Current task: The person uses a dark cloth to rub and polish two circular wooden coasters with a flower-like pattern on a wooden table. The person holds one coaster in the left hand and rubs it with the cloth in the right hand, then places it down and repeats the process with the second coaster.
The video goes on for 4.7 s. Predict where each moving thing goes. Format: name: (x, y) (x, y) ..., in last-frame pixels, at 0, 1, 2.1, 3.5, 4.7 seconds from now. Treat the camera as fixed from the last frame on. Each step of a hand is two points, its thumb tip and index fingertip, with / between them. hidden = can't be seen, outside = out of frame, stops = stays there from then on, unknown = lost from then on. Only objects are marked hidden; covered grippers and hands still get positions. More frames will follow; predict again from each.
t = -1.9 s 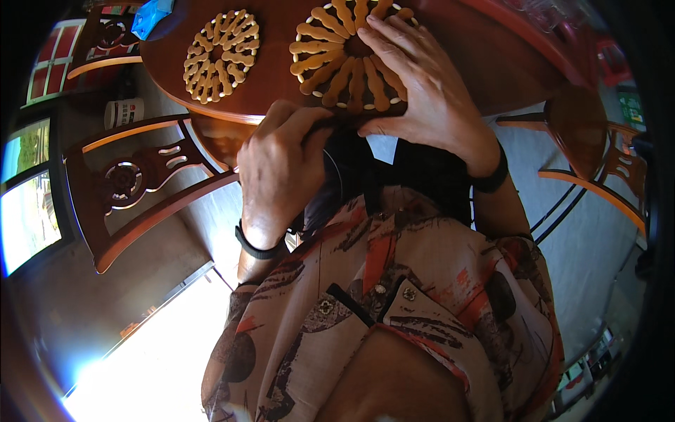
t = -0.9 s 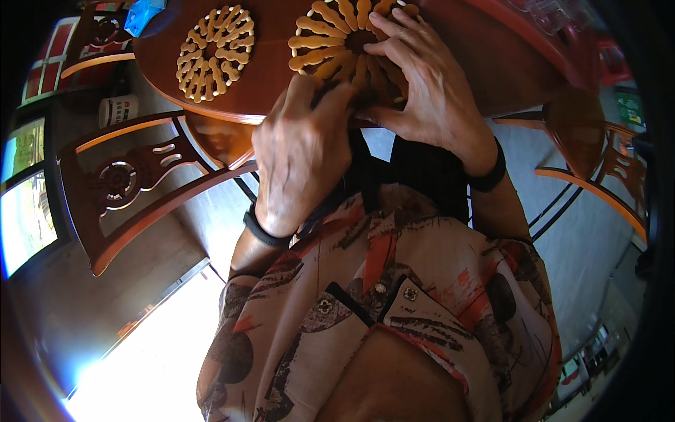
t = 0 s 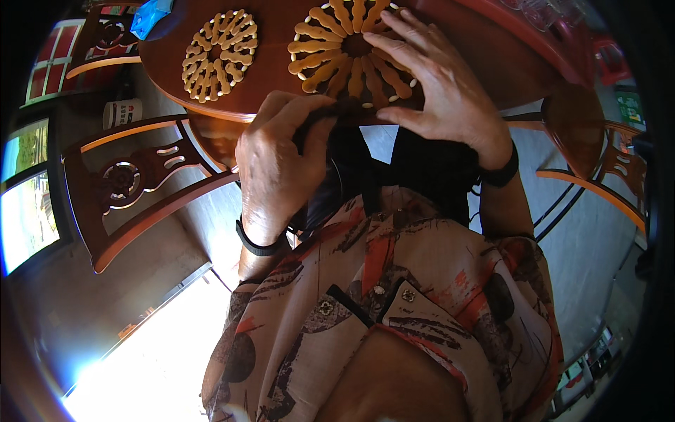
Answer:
dark cloth: (326, 115) (367, 82) (377, 75) (309, 122) (360, 76)
left hand: (328, 122)/(328, 105) (351, 76)/(358, 63) (361, 73)/(364, 55) (312, 128)/(310, 111) (337, 65)/(339, 52)
right hand: (379, 111)/(373, 42) (365, 112)/(376, 57) (371, 106)/(374, 48) (386, 100)/(368, 49) (355, 106)/(354, 52)

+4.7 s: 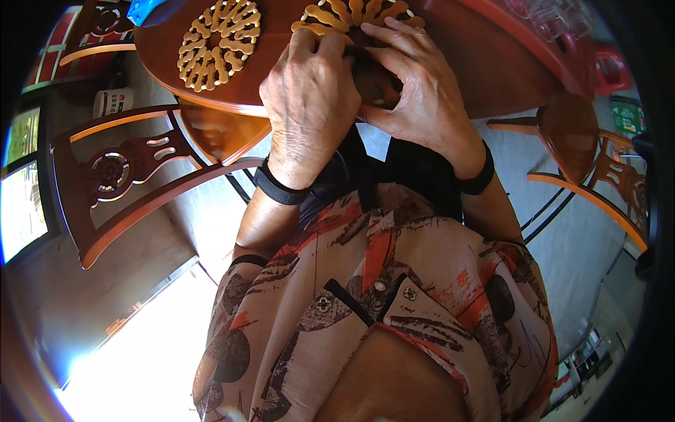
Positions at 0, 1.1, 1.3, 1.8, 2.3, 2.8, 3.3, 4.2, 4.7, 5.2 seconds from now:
dark cloth: (364, 72) (360, 89) (371, 71) (323, 106) (317, 78) (335, 101) (345, 92) (353, 86) (348, 140) (366, 60)
left hand: (342, 59)/(345, 47) (351, 91)/(355, 76) (352, 58)/(350, 49) (320, 111)/(318, 95) (317, 80)/(314, 67) (329, 103)/(334, 83) (334, 93)/(342, 75) (344, 83)/(346, 69) (331, 129)/(335, 114) (358, 58)/(356, 47)
right hand: (356, 102)/(360, 48) (367, 109)/(369, 47) (362, 105)/(366, 44) (376, 111)/(360, 47) (347, 103)/(363, 41) (367, 102)/(369, 46) (366, 102)/(368, 45) (367, 102)/(364, 41) (363, 103)/(371, 48) (373, 104)/(374, 38)

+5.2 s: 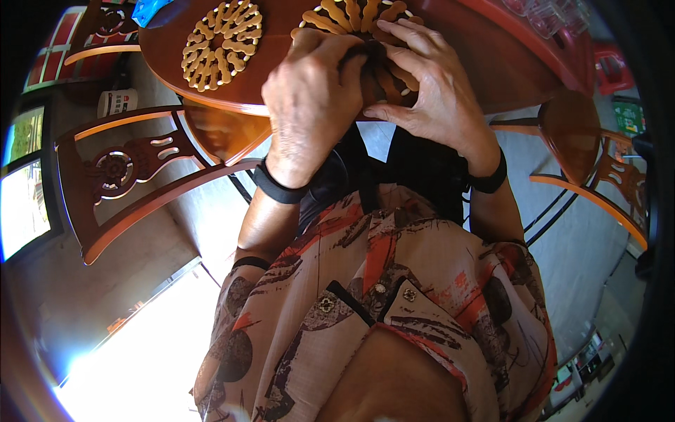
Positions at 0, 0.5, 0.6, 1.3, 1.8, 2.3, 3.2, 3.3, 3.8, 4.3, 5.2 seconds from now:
large round wooden flower-pattern coaster: (359, 42) (356, 40) (356, 39) (360, 44) (349, 53) (351, 44) (352, 46) (353, 44) (347, 36) stops
dark cloth: (364, 60) (369, 71) (371, 67) (363, 55) (374, 107) (335, 75) (357, 118) (341, 128) (317, 155) (362, 66) (350, 70)
left hand: (356, 59)/(354, 48) (350, 64)/(352, 51) (350, 57)/(353, 45) (356, 58)/(351, 46) (362, 116)/(368, 101) (342, 73)/(339, 59) (349, 125)/(347, 111) (341, 133)/(339, 117) (318, 147)/(318, 135) (348, 63)/(347, 49) (339, 71)/(340, 59)
right hand: (373, 104)/(372, 39) (367, 103)/(371, 40) (370, 102)/(370, 39) (391, 102)/(372, 32) (387, 105)/(370, 40) (362, 105)/(367, 42) (372, 106)/(367, 40) (376, 107)/(369, 42) (347, 102)/(355, 49) (368, 91)/(369, 33) (369, 98)/(369, 36)

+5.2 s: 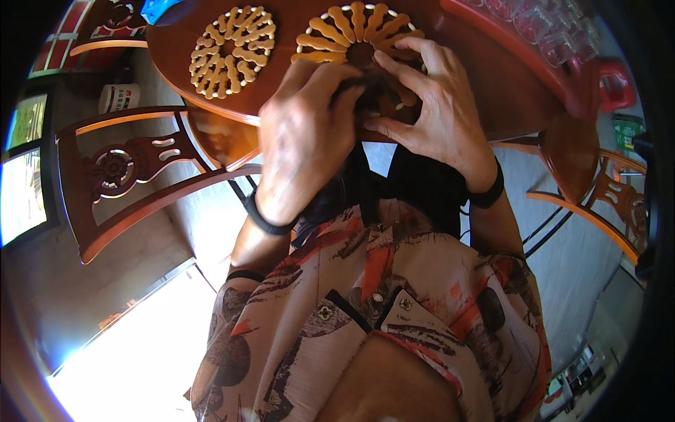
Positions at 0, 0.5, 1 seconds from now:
dark cloth: (362, 90) (355, 92) (371, 119)
left hand: (350, 89)/(352, 78) (350, 96)/(351, 85) (357, 117)/(356, 102)
right hand: (377, 116)/(382, 55) (372, 127)/(379, 57) (367, 128)/(377, 54)

